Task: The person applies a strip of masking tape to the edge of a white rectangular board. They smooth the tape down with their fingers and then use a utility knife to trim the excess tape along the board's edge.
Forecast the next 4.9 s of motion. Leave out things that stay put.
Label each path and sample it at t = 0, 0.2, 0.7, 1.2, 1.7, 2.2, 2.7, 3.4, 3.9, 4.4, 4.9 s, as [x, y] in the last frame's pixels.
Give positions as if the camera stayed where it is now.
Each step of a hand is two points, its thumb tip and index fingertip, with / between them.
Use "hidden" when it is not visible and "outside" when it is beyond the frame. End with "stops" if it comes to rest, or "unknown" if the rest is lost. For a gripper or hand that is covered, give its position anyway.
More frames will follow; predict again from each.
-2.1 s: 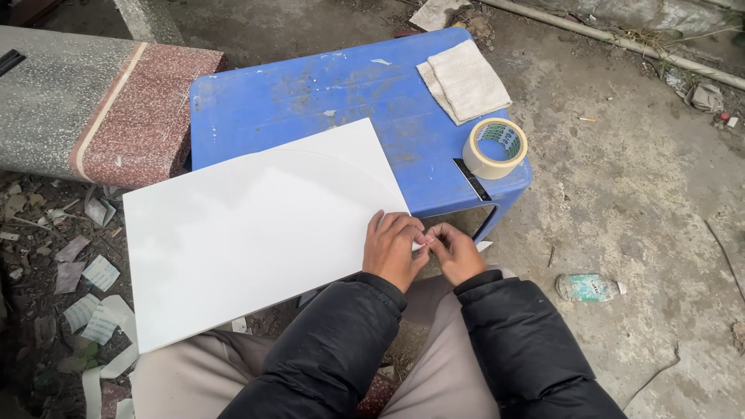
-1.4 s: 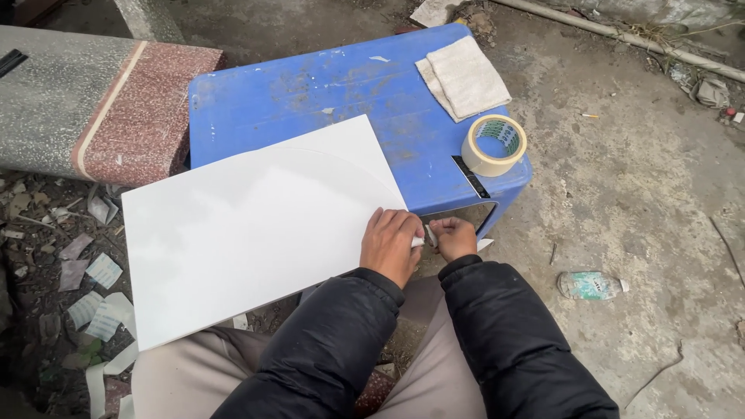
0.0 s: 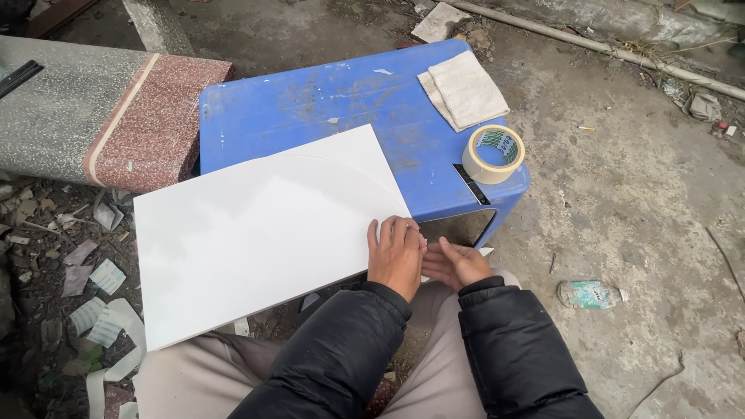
white rectangular board: [271, 230] [271, 231] [273, 230] [275, 230] [276, 231] [281, 225] [280, 213] [279, 230] [282, 225] [285, 245] [285, 243]
dark utility knife blade: [471, 184] [471, 184] [471, 184] [471, 184] [471, 184] [471, 184] [471, 184] [471, 184] [459, 200] [449, 180] [441, 178]
left hand: [420, 249]/[418, 251] [420, 250]/[417, 250] [416, 258]/[417, 237] [412, 255]/[413, 236] [414, 257]/[413, 238] [326, 359]/[318, 338] [128, 303]/[159, 299] [196, 339]/[197, 330] [179, 294]/[192, 307] [197, 324]/[213, 339] [196, 320]/[218, 327]
right hand: [437, 238]/[425, 246] [438, 237]/[421, 243] [447, 233]/[423, 244] [450, 234]/[424, 240] [423, 255]/[427, 240] [428, 246]/[418, 229] [426, 243]/[409, 239] [499, 185]/[502, 202] [467, 223]/[472, 208] [455, 202]/[456, 198] [451, 197]/[452, 191]

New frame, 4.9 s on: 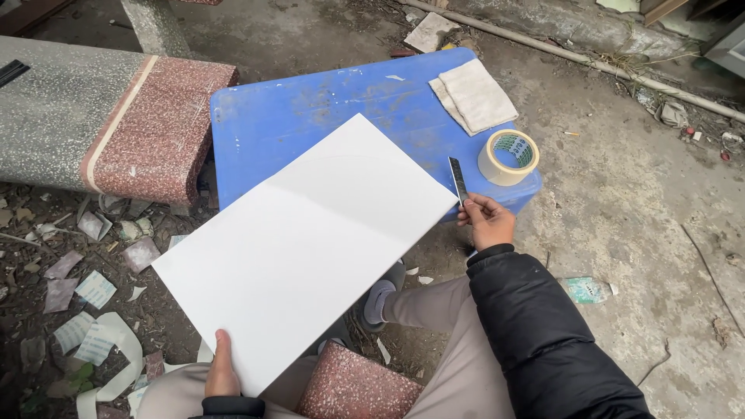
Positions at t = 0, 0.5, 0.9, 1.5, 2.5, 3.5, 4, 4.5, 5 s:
white rectangular board: [303, 249] [300, 251] [302, 249] [301, 252] [304, 251] [452, 182] [462, 182] [466, 181] [444, 187]
dark utility knife blade: [459, 182] [457, 194] [455, 185] [453, 193] [483, 184] [475, 207] [462, 201] [454, 194] [453, 195]
left hand: [218, 330]/[235, 337] [217, 331]/[233, 335] [219, 329]/[234, 332] [219, 328]/[229, 342] [236, 344]/[176, 324] [448, 211]/[444, 209] [442, 209]/[440, 207] [440, 209]/[439, 208] [435, 206]/[438, 207]
right hand: [466, 200]/[466, 194] [466, 212]/[466, 205] [467, 202]/[466, 195] [465, 210]/[464, 201] [491, 207]/[494, 198] [482, 228]/[484, 220] [468, 223]/[469, 214] [458, 217]/[458, 211] [456, 219]/[456, 213]

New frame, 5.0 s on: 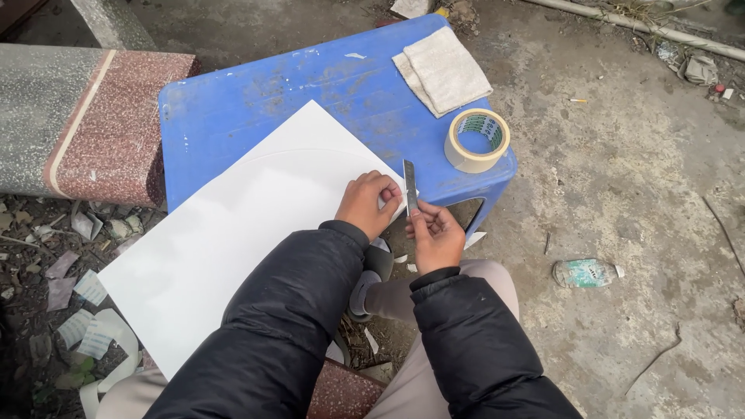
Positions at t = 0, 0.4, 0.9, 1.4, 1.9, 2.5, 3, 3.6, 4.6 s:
white rectangular board: [256, 223] [253, 221] [247, 225] [235, 230] [228, 228] [221, 235] [224, 266] stops
dark utility knife blade: [410, 187] [407, 192] [406, 196] [396, 205] [383, 217] [372, 240] [374, 236] [356, 245] [323, 290]
thin strip of masking tape: hidden hidden hidden [362, 210] [364, 207] [344, 215] [331, 223] [320, 225] [281, 232]
left hand: [394, 199]/[397, 200] [389, 196]/[392, 198] [375, 195]/[379, 196] [359, 196]/[361, 197] [342, 195]/[344, 195] [311, 193]/[314, 192] [290, 197]/[292, 197] [276, 198]/[278, 199] [225, 202]/[229, 204]
right hand: [416, 212]/[418, 205] [414, 217]/[417, 208] [412, 220]/[414, 213] [400, 230]/[403, 224] [388, 243]/[392, 237] [379, 269]/[384, 259] [376, 264]/[383, 255] [359, 278]/[364, 266] [330, 322]/[334, 312]

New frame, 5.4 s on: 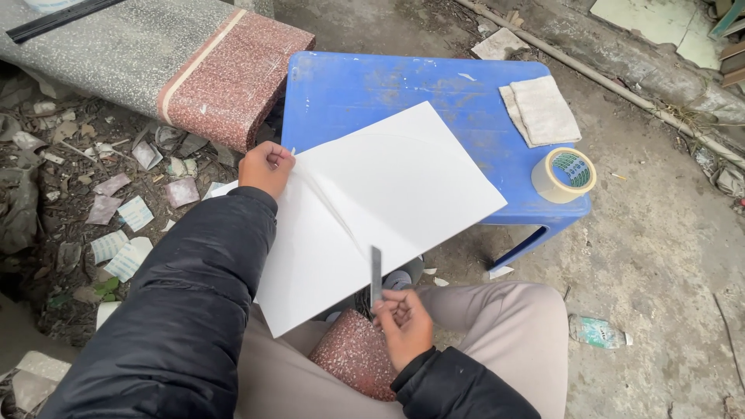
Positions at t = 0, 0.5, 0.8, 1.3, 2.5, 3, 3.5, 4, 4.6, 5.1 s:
white rectangular board: [355, 212] [355, 212] [355, 212] [355, 212] [370, 209] [370, 205] [370, 205] [370, 205] [401, 174] [398, 172]
dark utility knife blade: [376, 276] [369, 275] [348, 287] [363, 277] [398, 263] [399, 256] [407, 240] [407, 228] [438, 217] [431, 231]
thin strip of masking tape: [331, 207] [303, 202] [278, 202] [252, 176] [329, 227] [322, 241] hidden hidden hidden hidden
left hand: [288, 158]/[289, 161] [247, 156]/[250, 160] [229, 155]/[228, 158] [159, 158]/[168, 158] [357, 292]/[351, 270] [320, 265]/[288, 239] [118, 286]/[102, 314] [249, 270]/[220, 257] [347, 257]/[325, 251] [348, 262]/[335, 252]
right hand: [378, 306]/[380, 299] [376, 304]/[378, 294] [354, 319]/[355, 312] [369, 308]/[372, 296] [401, 289]/[406, 281] [402, 283]/[408, 275] [410, 271]/[413, 260] [411, 258]/[412, 247] [442, 241]/[446, 233] [433, 254]/[438, 246]

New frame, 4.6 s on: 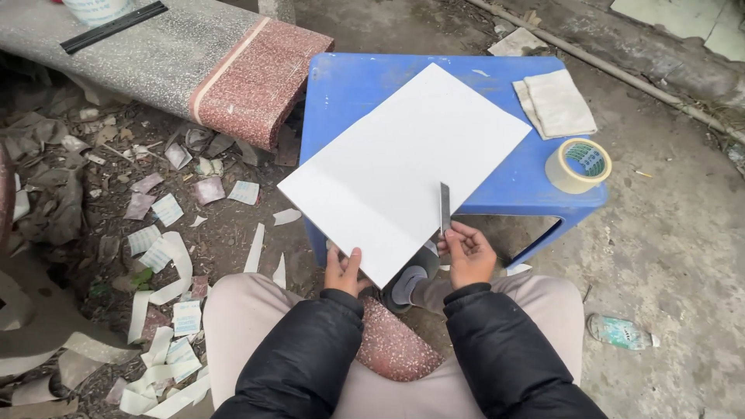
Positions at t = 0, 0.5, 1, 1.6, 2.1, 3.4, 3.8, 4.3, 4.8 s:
dark utility knife blade: [445, 209] [438, 222] [433, 246] [432, 234] [430, 232] [472, 239] [505, 220] [512, 184] [512, 184]
left hand: [357, 248]/[337, 243] [358, 253]/[346, 245] [358, 252]/[351, 246] [359, 252]/[352, 246] [353, 248]/[355, 247] [405, 290]/[386, 265] [391, 277]/[387, 278] [419, 256]/[411, 230] [428, 242]/[418, 222]
right hand: [448, 233]/[453, 224] [439, 244]/[444, 238] [434, 273]/[439, 265] [432, 260]/[439, 253] [431, 258]/[438, 250] [469, 267]/[477, 260] [505, 240]/[511, 236] [478, 226]/[477, 233] [467, 228]/[442, 226]

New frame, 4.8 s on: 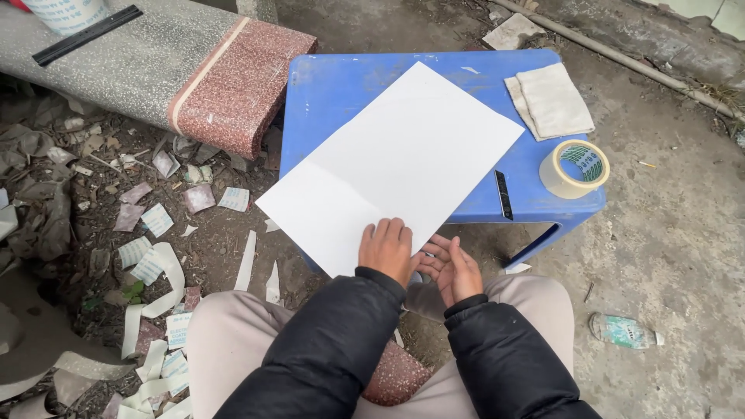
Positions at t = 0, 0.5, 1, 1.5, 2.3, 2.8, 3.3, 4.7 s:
white rectangular board: [390, 175] [390, 175] [381, 161] [357, 137] [362, 125] [352, 122] [351, 123] [387, 167]
left hand: [418, 255]/[406, 234] [390, 242]/[390, 235] [330, 249]/[322, 226] [293, 207]/[289, 193] [291, 195]/[284, 184] [289, 195]/[283, 183] [289, 194]/[282, 182] [263, 233]/[252, 216]
right hand: [457, 240]/[432, 237] [453, 229]/[426, 234] [438, 180]/[419, 189] [367, 147]/[404, 143] [410, 87]/[473, 66] [351, 145]/[365, 117] [350, 139]/[365, 118] [416, 163]/[440, 151]

